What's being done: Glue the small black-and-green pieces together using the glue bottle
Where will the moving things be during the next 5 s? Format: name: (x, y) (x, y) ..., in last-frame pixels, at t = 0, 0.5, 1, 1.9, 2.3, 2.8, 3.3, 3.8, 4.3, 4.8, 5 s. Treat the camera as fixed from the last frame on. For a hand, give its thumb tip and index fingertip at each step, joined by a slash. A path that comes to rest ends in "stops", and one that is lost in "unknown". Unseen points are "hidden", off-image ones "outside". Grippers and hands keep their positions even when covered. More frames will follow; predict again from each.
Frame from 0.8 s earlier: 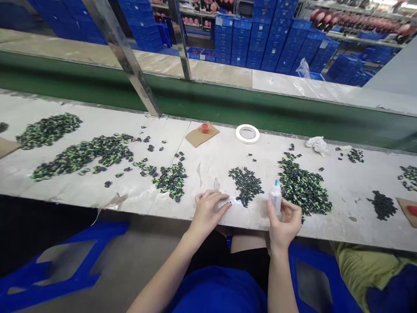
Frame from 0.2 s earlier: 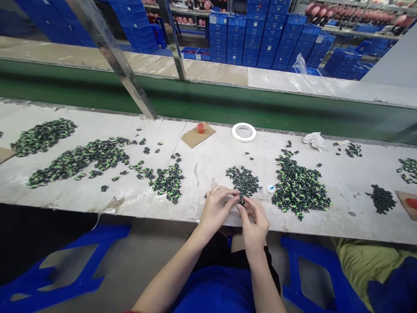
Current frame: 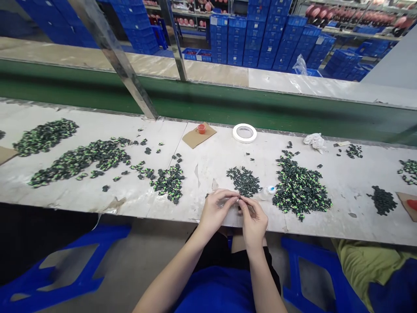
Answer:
white glue bottle with blue tip: (268, 192) (268, 192) (268, 192) (268, 192) (268, 192) (260, 205) (252, 211) (251, 209) (267, 207) (271, 200) (268, 200)
small black-and-green piece: (238, 198) (230, 205) (233, 207) (240, 210) hidden hidden hidden hidden hidden hidden hidden
small black-and-green piece: hidden hidden (207, 196) (207, 196) (216, 198) (226, 201) (226, 201) (226, 201) (227, 201) (241, 210) (240, 212)
left hand: (236, 196)/(240, 197) (225, 203)/(230, 203) (229, 208)/(232, 207) (237, 214)/(237, 201) (208, 198)/(210, 196) (225, 204)/(229, 200) (224, 204)/(225, 198) (224, 203)/(225, 199) (224, 203)/(226, 199) (236, 207)/(240, 209) (235, 208)/(238, 212)
right hand: (240, 200)/(237, 198) (235, 206)/(232, 200) (236, 210)/(232, 209) (243, 217)/(243, 203) (267, 201)/(278, 189) (253, 209)/(260, 204) (248, 208)/(248, 207) (248, 205)/(247, 208) (266, 206)/(266, 203) (260, 198)/(277, 196) (262, 204)/(288, 203)

